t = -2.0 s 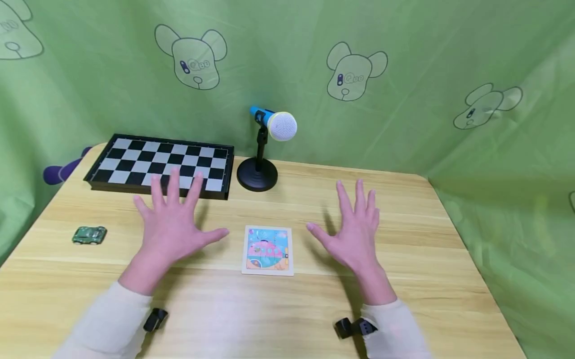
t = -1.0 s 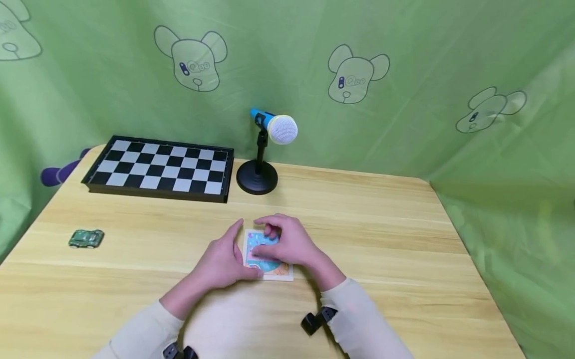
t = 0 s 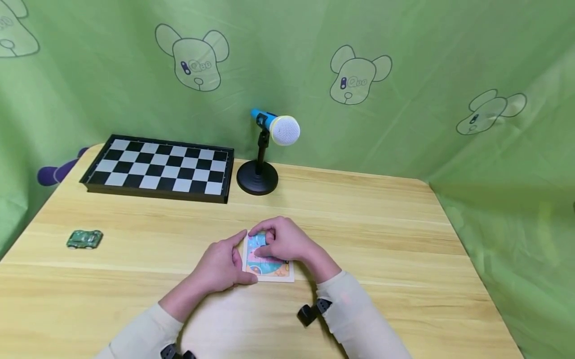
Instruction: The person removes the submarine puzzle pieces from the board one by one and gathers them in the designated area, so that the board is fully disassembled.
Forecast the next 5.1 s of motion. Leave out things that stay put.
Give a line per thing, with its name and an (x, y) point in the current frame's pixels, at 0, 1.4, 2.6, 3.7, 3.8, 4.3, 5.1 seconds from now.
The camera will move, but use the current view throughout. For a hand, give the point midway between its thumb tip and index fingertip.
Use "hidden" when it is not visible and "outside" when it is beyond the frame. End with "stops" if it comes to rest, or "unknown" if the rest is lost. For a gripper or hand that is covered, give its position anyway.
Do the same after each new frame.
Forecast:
blue and pink corner puzzle piece: (255, 240) (265, 240) (290, 232) (313, 236) stops
right hand: (266, 244) (276, 241) (309, 232) (331, 237) (331, 236) (324, 235) (279, 239)

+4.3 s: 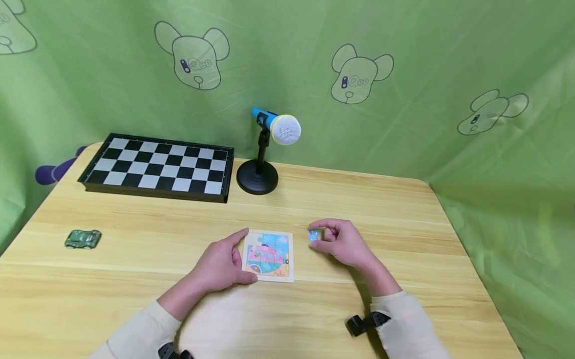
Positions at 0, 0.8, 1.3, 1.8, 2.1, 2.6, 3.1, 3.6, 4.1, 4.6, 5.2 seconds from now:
blue edge puzzle piece: (269, 239) (269, 239) (267, 239) (267, 238) (267, 239) (266, 241) (267, 241) (286, 235) (311, 234) (330, 235) (334, 237)
right hand: (324, 235) (279, 240) (274, 244) (275, 244) (275, 243) (284, 243) (286, 243) (306, 238) (329, 236) (348, 238) (350, 239)

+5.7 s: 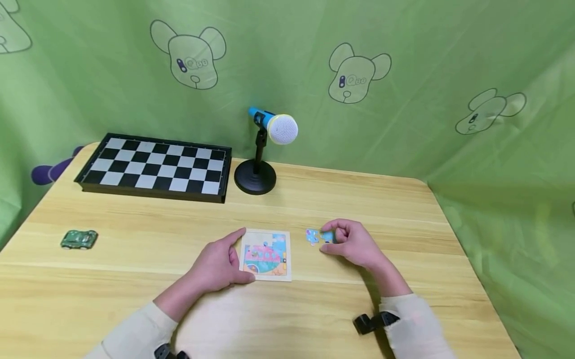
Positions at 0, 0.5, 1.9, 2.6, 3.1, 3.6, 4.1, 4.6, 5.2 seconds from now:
blue and white corner puzzle piece: (279, 240) (279, 240) (274, 242) (281, 241) (304, 236) (327, 234) (344, 237) (349, 239) (349, 239)
right hand: (335, 239) (303, 242) (290, 243) (296, 243) (316, 238) (339, 236) (357, 238) (362, 241) (357, 240)

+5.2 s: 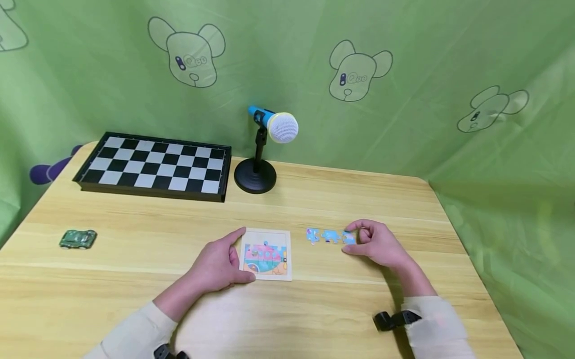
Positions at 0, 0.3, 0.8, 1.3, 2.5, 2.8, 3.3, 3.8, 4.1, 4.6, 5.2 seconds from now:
pink edge puzzle piece: (252, 251) (252, 251) (252, 251) (252, 251) (253, 251) (254, 251) (258, 249) (253, 255) (254, 254) (264, 251) (291, 247)
right hand: (357, 239) (342, 237) (307, 239) (279, 244) (269, 252) (270, 252) (270, 249) (269, 249) (269, 253) (274, 254) (306, 250)

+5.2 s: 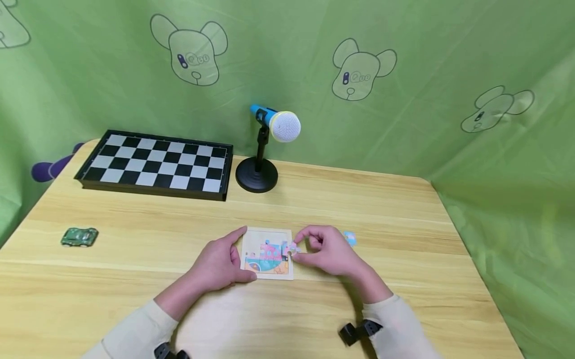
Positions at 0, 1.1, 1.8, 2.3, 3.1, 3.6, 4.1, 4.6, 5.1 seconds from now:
pink edge puzzle piece: (292, 247) (317, 252) stops
pink puzzle piece with tabs: (268, 251) (268, 251) (268, 251) (268, 251) (268, 250) (267, 250) (266, 253) (267, 251) (285, 249)
right hand: (307, 250) (333, 253) (318, 250) (291, 250) (282, 249) (279, 251) (281, 254) (282, 253) (303, 248)

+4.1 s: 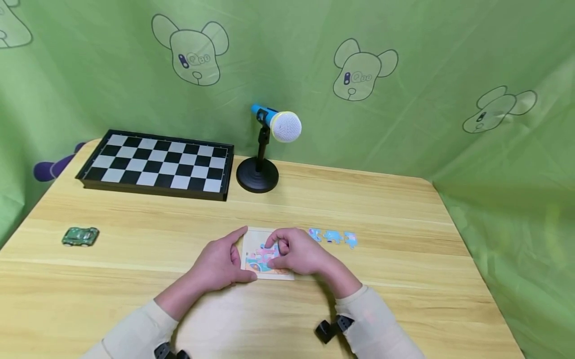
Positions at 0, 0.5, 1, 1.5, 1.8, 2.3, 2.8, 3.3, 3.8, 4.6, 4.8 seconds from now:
pink puzzle piece with tabs: (267, 253) (267, 251) (286, 249) (313, 250) (324, 252) (334, 257) (335, 257) hidden hidden hidden hidden
right hand: (281, 255) (283, 253) (304, 249) (330, 250) (340, 253) (350, 256) (351, 255) (329, 250) (299, 251) (291, 253) (291, 252)

